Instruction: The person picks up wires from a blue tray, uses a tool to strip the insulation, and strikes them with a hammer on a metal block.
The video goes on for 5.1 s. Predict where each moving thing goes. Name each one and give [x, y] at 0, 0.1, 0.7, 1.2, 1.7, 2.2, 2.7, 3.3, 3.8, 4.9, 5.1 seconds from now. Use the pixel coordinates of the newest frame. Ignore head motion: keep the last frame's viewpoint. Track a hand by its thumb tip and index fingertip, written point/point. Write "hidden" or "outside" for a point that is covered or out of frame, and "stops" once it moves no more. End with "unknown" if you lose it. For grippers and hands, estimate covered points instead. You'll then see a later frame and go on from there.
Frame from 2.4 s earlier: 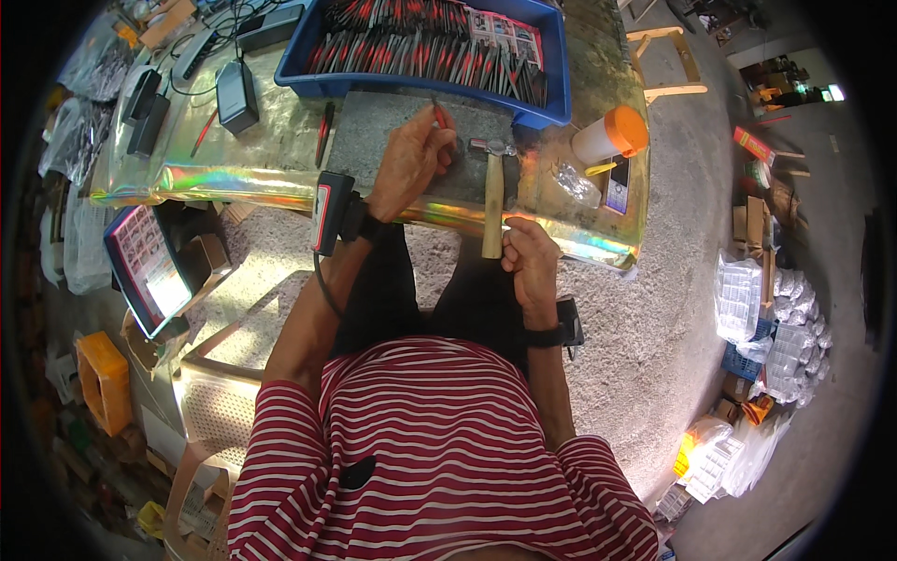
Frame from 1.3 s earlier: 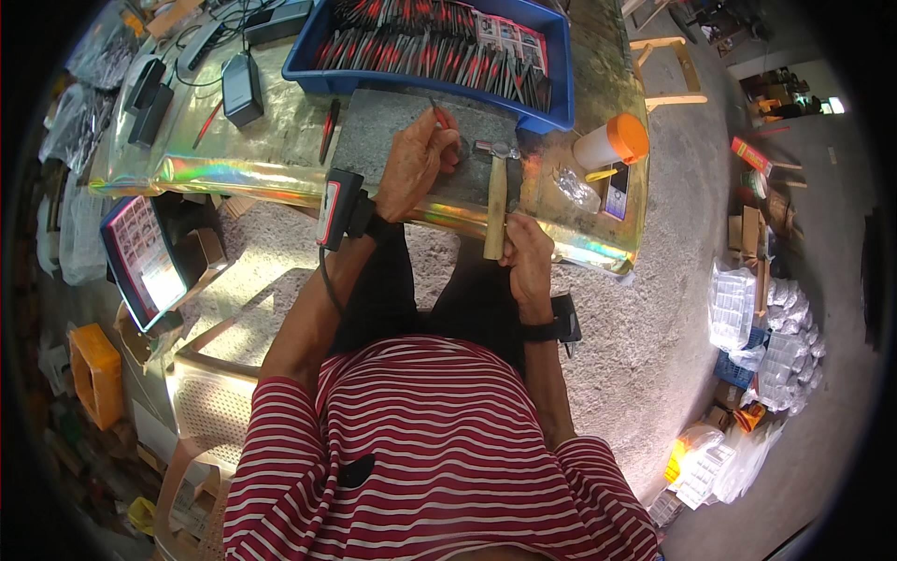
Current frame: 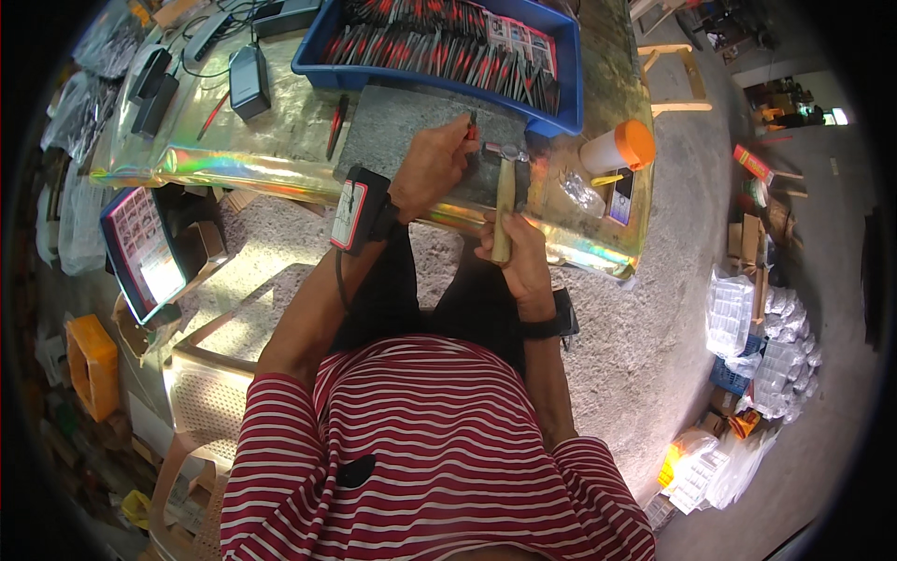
wooden-handled hammer: [505, 195] [507, 195] [635, 144] [621, 142] [562, 173] [517, 183] [537, 185] [512, 185] stops
red and black tweezers: [471, 133] [474, 134] [482, 138] [487, 136] [489, 138] [463, 51] [425, 47] hidden hidden hidden hidden
red and black tweezers: [336, 125] [336, 125] [336, 125] [336, 125] [336, 125] [336, 125] [336, 125] [336, 125] [336, 125] [322, 116] [303, 118]
left hand: [473, 143]/[473, 143] [472, 142]/[472, 142] [471, 152]/[477, 136] [473, 151]/[477, 139] [475, 151]/[482, 139] [471, 63]/[466, 64] [429, 53]/[422, 48] [425, 42]/[424, 35] [299, 125]/[300, 119] [330, 130]/[324, 124] [322, 123]/[322, 125]
right hand: [508, 212]/[489, 217] [511, 210]/[492, 217] [632, 202]/[623, 185] [618, 199]/[625, 193] [560, 207]/[567, 212] [514, 208]/[497, 227] [542, 208]/[534, 219] [567, 183]/[564, 181] [562, 173]/[565, 175] stops

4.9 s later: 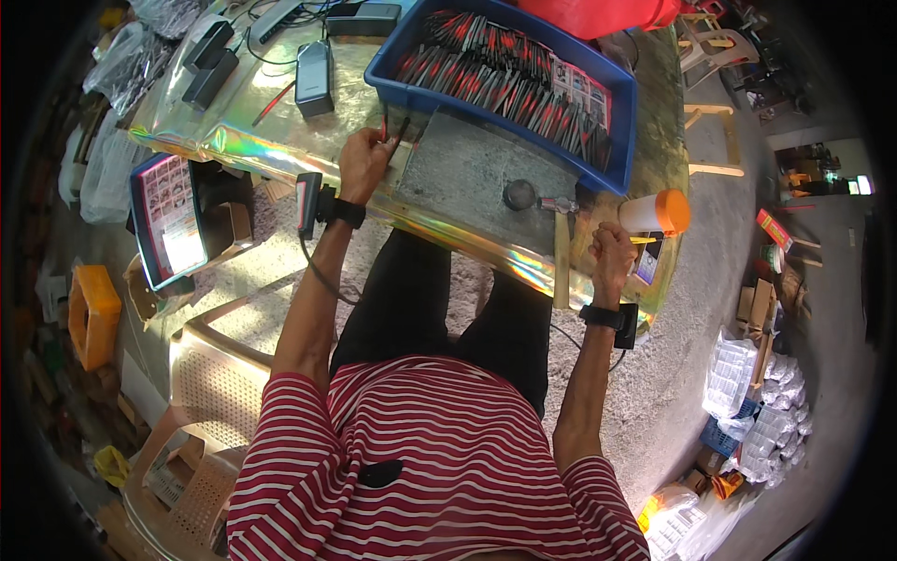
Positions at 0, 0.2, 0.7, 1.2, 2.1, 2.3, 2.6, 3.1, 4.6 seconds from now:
wooden-handled hammer: [562, 245] [562, 245] [562, 245] [562, 245] [562, 245] [562, 245] [562, 245] [562, 245] [605, 220]
red and black tweezers: [384, 129] [371, 131] [475, 206] [490, 218] [488, 192] [498, 183] [508, 167] [508, 165] [535, 181]
left hand: [388, 144]/[383, 137] [388, 139]/[386, 141] [486, 205]/[492, 213] [500, 212]/[518, 226] [514, 207]/[517, 210] [516, 195]/[517, 196] [518, 179]/[517, 182] [517, 182]/[516, 181] [526, 194]/[530, 187]
right hand: [601, 229]/[600, 226] [606, 228]/[604, 226] [534, 238]/[530, 233] [543, 248]/[542, 246] [533, 229]/[524, 228] [528, 224]/[520, 211] [533, 236]/[526, 218] [579, 270]/[584, 265] [601, 253]/[597, 254]

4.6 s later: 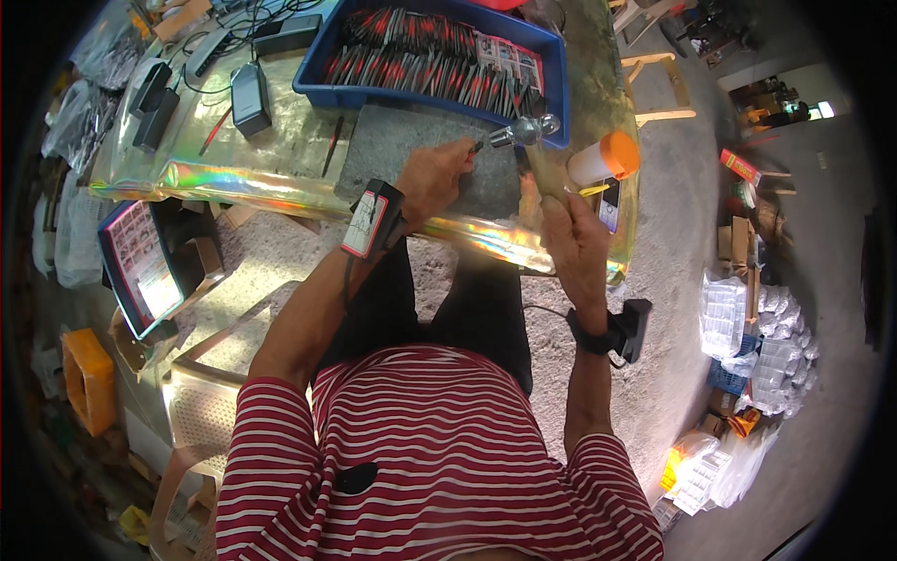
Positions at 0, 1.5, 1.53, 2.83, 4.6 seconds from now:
wooden-handled hammer: [542, 170] [499, 189] [500, 190] [490, 187] [490, 187]
red and black tweezers: [471, 151] [454, 110] [442, 99] hidden hidden
left hand: [464, 166]/[467, 158] [457, 129]/[454, 116] [451, 116]/[448, 105] [334, 105]/[331, 90] [357, 151]/[364, 146]
right hand: [547, 204]/[545, 207] [504, 214]/[489, 230] [504, 215]/[488, 231] [545, 199]/[543, 197] [547, 186]/[550, 188]

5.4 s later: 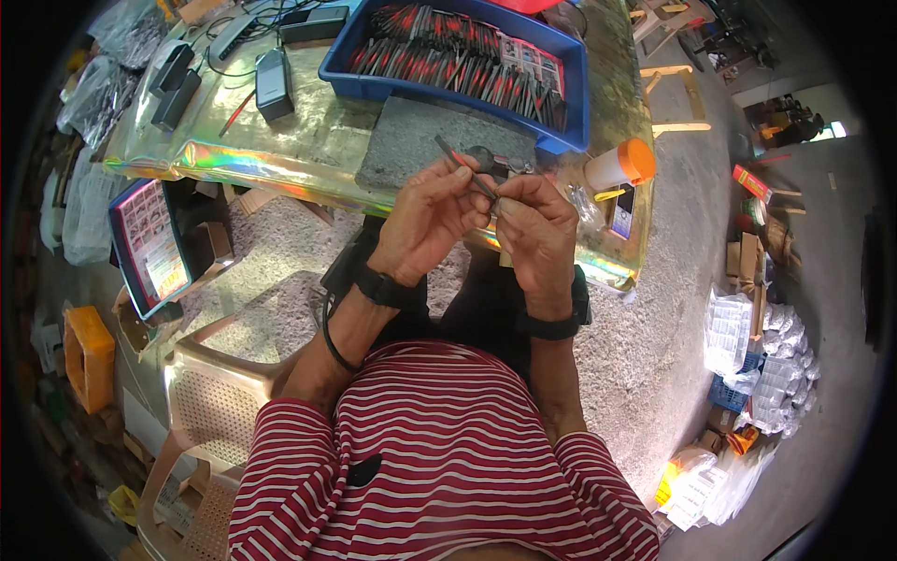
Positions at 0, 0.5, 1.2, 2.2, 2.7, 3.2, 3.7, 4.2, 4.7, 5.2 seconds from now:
wooden-handled hammer: [505, 174] [505, 174] [505, 174] [505, 174] [505, 174] [521, 198] [554, 165] [602, 139] [622, 144] [549, 186]
red and black tweezers: [464, 167] [468, 171] [467, 153] [468, 128] [472, 130] [482, 138] [493, 147] [494, 150] [497, 150] [500, 154]
left hand: [459, 167]/[475, 162] [462, 172]/[478, 166] [473, 166]/[481, 157] [481, 139]/[475, 141] [483, 145]/[476, 147] [480, 151]/[479, 145] [487, 159]/[485, 153] [491, 162]/[485, 154] stops
right hand: [510, 202]/[507, 191] [510, 205]/[509, 192] [503, 209]/[514, 200] [497, 193]/[505, 180] [524, 229]/[517, 244] [515, 221]/[501, 228] [560, 205]/[552, 217] [612, 205]/[613, 197] [625, 201]/[618, 197] [547, 211]/[539, 226]

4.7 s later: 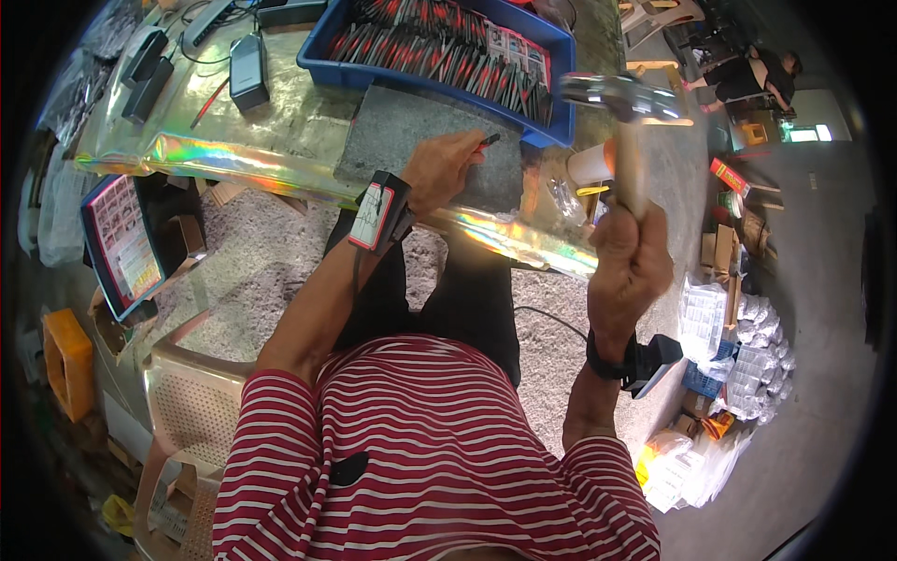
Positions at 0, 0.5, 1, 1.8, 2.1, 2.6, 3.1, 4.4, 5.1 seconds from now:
wooden-handled hammer: [631, 161] [538, 187] [500, 201] stops
red and black tweezers: [484, 144] [486, 149] [431, 43] [408, 49] hidden hidden hidden hidden hidden
left hand: [478, 156]/[477, 145] [481, 160]/[477, 148] [434, 56]/[425, 48] [408, 63]/[401, 55] [386, 44]/[386, 38] [323, 138]/[324, 130] [341, 141]/[344, 124] [339, 119]/[342, 107] [342, 133]/[345, 118]
right hand: [619, 208]/[611, 203] [532, 208]/[523, 222] [498, 214]/[479, 228] [550, 198]/[547, 195] [552, 193]/[550, 187] [549, 186]/[552, 187] [549, 183]/[554, 189] [541, 186]/[544, 191] [544, 184]/[546, 191]

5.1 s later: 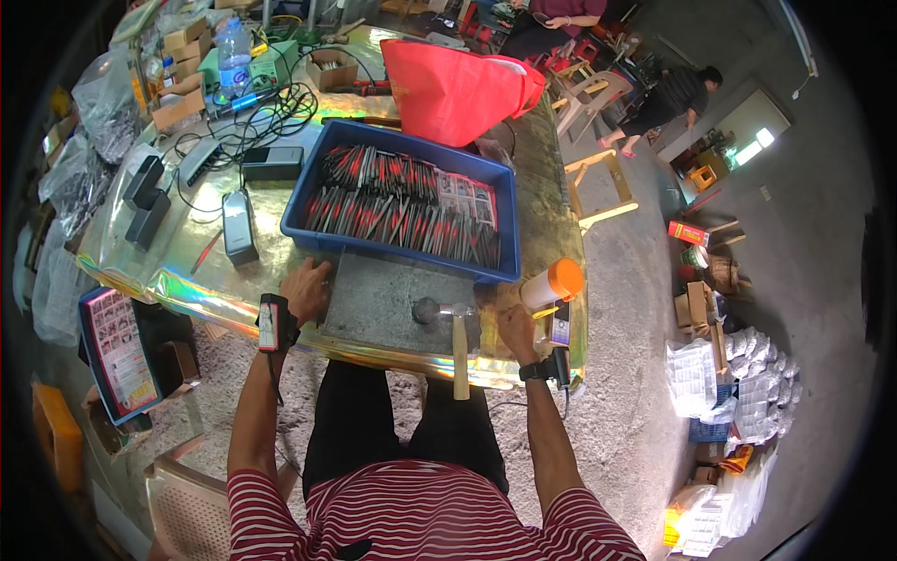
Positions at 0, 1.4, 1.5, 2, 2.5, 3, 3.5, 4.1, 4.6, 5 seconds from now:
red and black tweezers: hidden [300, 276] [300, 278] [298, 286] [297, 290] [296, 290] [322, 294] [415, 313] [422, 326] [413, 320]
left hand: [323, 287]/[324, 274] [306, 280]/[302, 275] [307, 285]/[302, 279] [309, 294]/[305, 292] [307, 293]/[307, 294] [308, 297]/[305, 292] [334, 297]/[333, 292] [417, 314]/[430, 311] [420, 326]/[436, 322] [418, 326]/[430, 321]
right hand: [505, 311]/[508, 316] [510, 312]/[511, 315] [511, 312]/[511, 316] [510, 307]/[511, 308] [507, 306]/[509, 310] [499, 298]/[503, 290] [504, 300]/[504, 301] [466, 339]/[457, 327] [464, 347]/[459, 333] [456, 352]/[453, 337]

